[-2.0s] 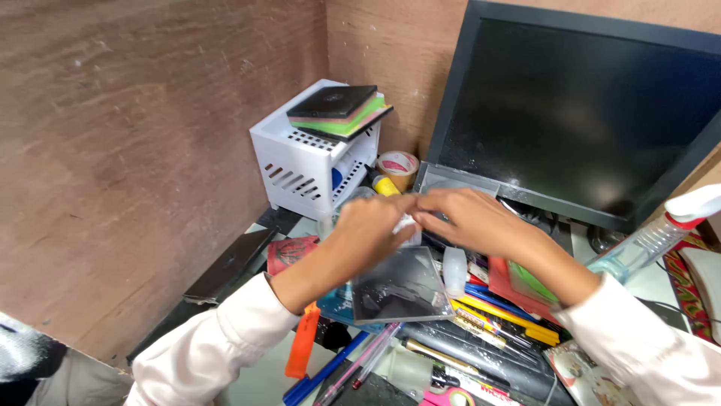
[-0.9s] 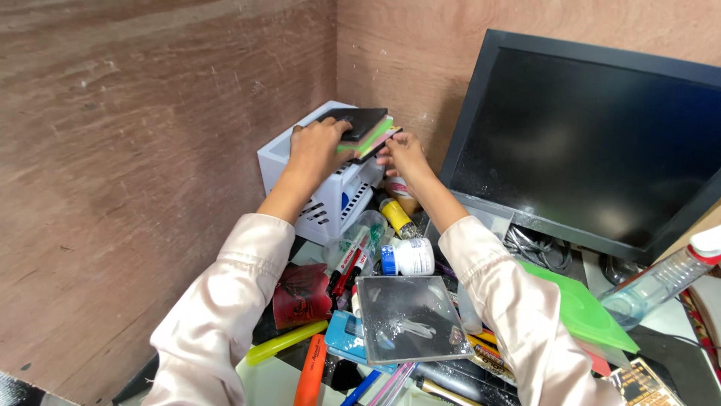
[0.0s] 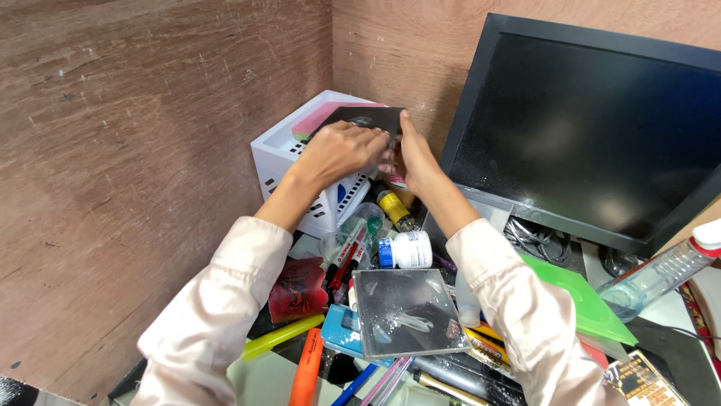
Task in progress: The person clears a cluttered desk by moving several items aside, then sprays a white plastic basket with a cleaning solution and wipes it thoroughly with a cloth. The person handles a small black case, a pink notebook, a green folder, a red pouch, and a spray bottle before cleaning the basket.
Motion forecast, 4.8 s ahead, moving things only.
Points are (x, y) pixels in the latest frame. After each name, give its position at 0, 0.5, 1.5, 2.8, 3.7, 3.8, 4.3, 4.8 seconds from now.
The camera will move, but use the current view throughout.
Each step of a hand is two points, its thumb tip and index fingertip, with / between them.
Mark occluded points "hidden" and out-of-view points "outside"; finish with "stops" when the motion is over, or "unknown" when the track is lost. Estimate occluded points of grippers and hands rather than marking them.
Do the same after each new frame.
black CD case with round hub: (363, 124) (437, 163) (511, 293) (481, 296) stops
pink CD case: (321, 116) (321, 116) (321, 116) (346, 120) (387, 124) (402, 134) (495, 249) (484, 291)
left hand: (374, 148)/(379, 134) (374, 164)/(356, 133) (457, 294)/(452, 252) (342, 145)/(342, 127) (338, 127)/(327, 105) (349, 136)/(347, 119) (447, 261)/(455, 241) (438, 281)/(426, 285)
right hand: (404, 113)/(385, 133) (460, 157)/(448, 154) (525, 279)/(532, 263) (379, 133)/(379, 138) (427, 129)/(418, 136) (446, 139)/(437, 147) (530, 259)/(534, 277) (516, 293)/(544, 317)

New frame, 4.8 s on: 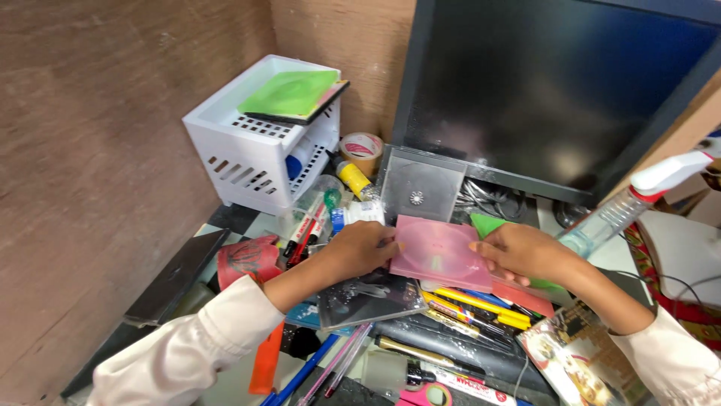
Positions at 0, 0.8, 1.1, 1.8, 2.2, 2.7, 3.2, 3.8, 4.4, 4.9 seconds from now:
pink CD case: (439, 251) (400, 251) (400, 251) (400, 251) (400, 251) (400, 251) hidden hidden hidden hidden
green CD case stacked with DVD case: (292, 94) (304, 92) (297, 94) (297, 95) (306, 74) (390, 106) (460, 220) (448, 246) (416, 253) (416, 253)
left hand: (397, 246)/(387, 252) (298, 108)/(297, 98) (300, 118)/(292, 104) (306, 134)/(311, 105) (315, 127)/(314, 95) (319, 122)/(320, 105) (405, 232)/(392, 203) (419, 273)/(411, 224) (356, 218)/(354, 196) (273, 173)/(274, 141)
right hand: (472, 252)/(498, 271) (326, 111)/(335, 122) (328, 105)/(331, 115) (324, 95)/(320, 109) (336, 73)/(329, 78) (446, 107)/(433, 114) (498, 227)/(491, 230) (482, 251)/(491, 270) (410, 210)/(423, 203) (309, 191)/(302, 176)

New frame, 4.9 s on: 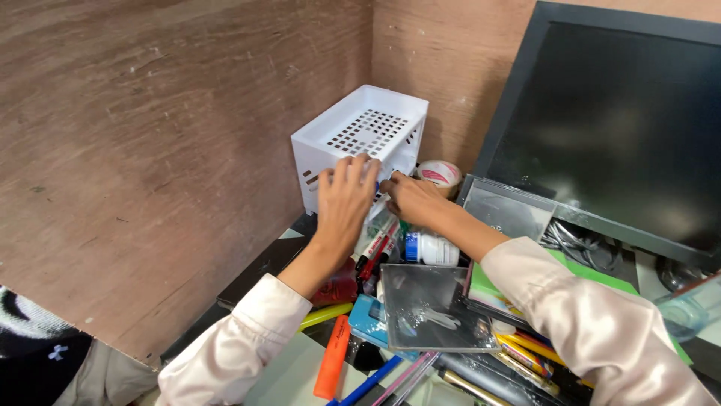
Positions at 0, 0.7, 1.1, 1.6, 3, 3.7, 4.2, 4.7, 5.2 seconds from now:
plain white bottle with blue cap: hidden hidden hidden (393, 180) (490, 231) (470, 224) stops
black CD case with white hub mark: (261, 271) (261, 271) (261, 271) (261, 271) (261, 271) (261, 271) (265, 265) (284, 265) (291, 263)
left hand: (363, 186)/(370, 157) (378, 222)/(369, 207) (377, 220)/(372, 211) (385, 212)/(379, 209) (431, 260)/(436, 220) (317, 275)/(292, 230) (310, 291)/(285, 242) (288, 282)/(292, 243) (295, 293)/(308, 269)
right hand: (389, 206)/(384, 191) (367, 186)/(360, 174) (375, 191)/(366, 183) (402, 192)/(392, 164) (505, 245)/(534, 232) (403, 309)/(396, 265) (366, 335)/(362, 303) (361, 309)/(360, 285) (335, 237)/(340, 239)

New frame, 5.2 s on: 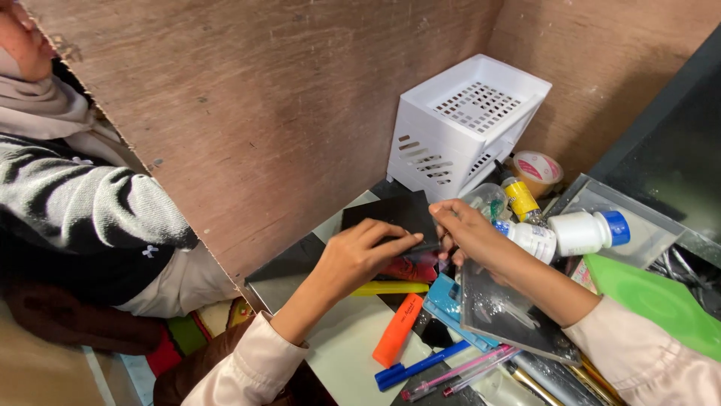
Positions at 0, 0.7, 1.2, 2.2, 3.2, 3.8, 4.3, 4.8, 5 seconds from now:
black CD case with white hub mark: (391, 223) (397, 223) (451, 232) (645, 273) (651, 294) stops
small translucent squeeze bottle: hidden hidden (357, 250) (595, 298) (627, 266) (610, 248) stops
red decorated pen cup: (411, 266) (411, 266) (411, 266) (411, 266) (411, 266) (411, 266) (398, 243) (403, 230) (454, 254)
left hand: (392, 253)/(416, 233) (371, 265)/(367, 208) (369, 267)/(356, 247) (586, 311)/(632, 284) (605, 287)/(626, 259) (395, 232)/(399, 202) (386, 269)/(375, 236) (388, 262)/(375, 218) (431, 286)/(415, 212)
right hand: (434, 210)/(432, 213) (433, 217)/(438, 206) (498, 233)/(499, 216) outside/(720, 274) (649, 286)/(655, 272) (500, 247)/(503, 239) (404, 275)/(397, 208) (403, 264)/(409, 203) (452, 296)/(466, 220)

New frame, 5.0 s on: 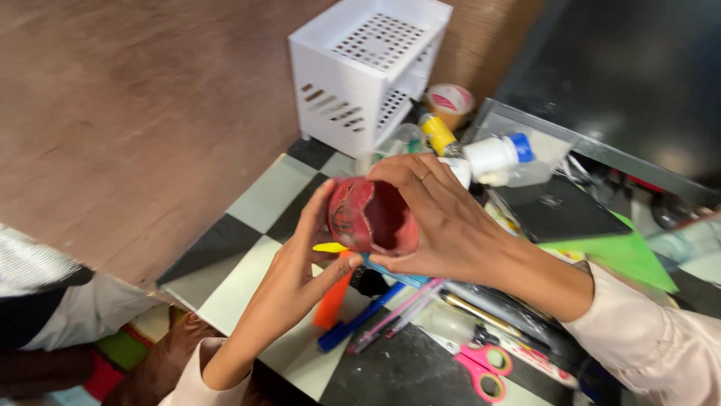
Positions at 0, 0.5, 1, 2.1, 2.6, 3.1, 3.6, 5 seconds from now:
red decorated pen cup: (372, 215) (527, 283) outside outside outside stops
yellow highlighter: (330, 247) (330, 247) (330, 247) (330, 247) (330, 247) (330, 247) (345, 235) (313, 250)
pack of colored sticky tabs: hidden (329, 184) (329, 184) (329, 184) (329, 184) (328, 185) (327, 186) (346, 168)
left hand: (355, 254)/(322, 177) (511, 336)/(522, 238) (713, 374)/outside outside (704, 279)/outside (364, 199)/(368, 170) (335, 250)/(337, 229) (326, 123)/(314, 82)
right hand: (378, 259)/(375, 177) (531, 340)/(577, 232) outside outside (716, 251)/outside (428, 224)/(425, 207) (351, 193)/(325, 179) (356, 64)/(359, 47)

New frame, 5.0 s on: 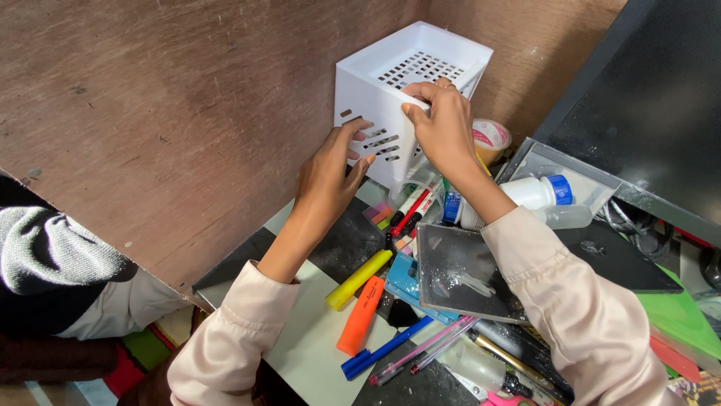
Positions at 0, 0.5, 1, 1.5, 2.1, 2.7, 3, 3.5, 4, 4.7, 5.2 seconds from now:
white plastic two-tier basket: (408, 104) (378, 130) (369, 136) (361, 145) (356, 144) (355, 148) (351, 147) (340, 152) stops
clear plastic cup with markers: (418, 194) (418, 194) (396, 222) (433, 176) (465, 181) (486, 157) (483, 177) (476, 161) (469, 161) stops
left hand: (373, 161)/(367, 124) (379, 181)/(323, 117) (387, 201)/(353, 144) (362, 205)/(340, 165) (371, 193)/(381, 170) (371, 183)/(384, 167) (372, 194)/(385, 178) (438, 241)/(449, 228) (611, 310)/(606, 378) outside outside
right hand: (406, 108)/(410, 93) (372, 152)/(369, 135) (391, 229)/(406, 202) (455, 159)/(444, 147) (486, 159)/(487, 139) (521, 132)/(515, 127) (509, 149)/(505, 139) (528, 171)/(529, 135) (605, 350)/(635, 327) outside outside

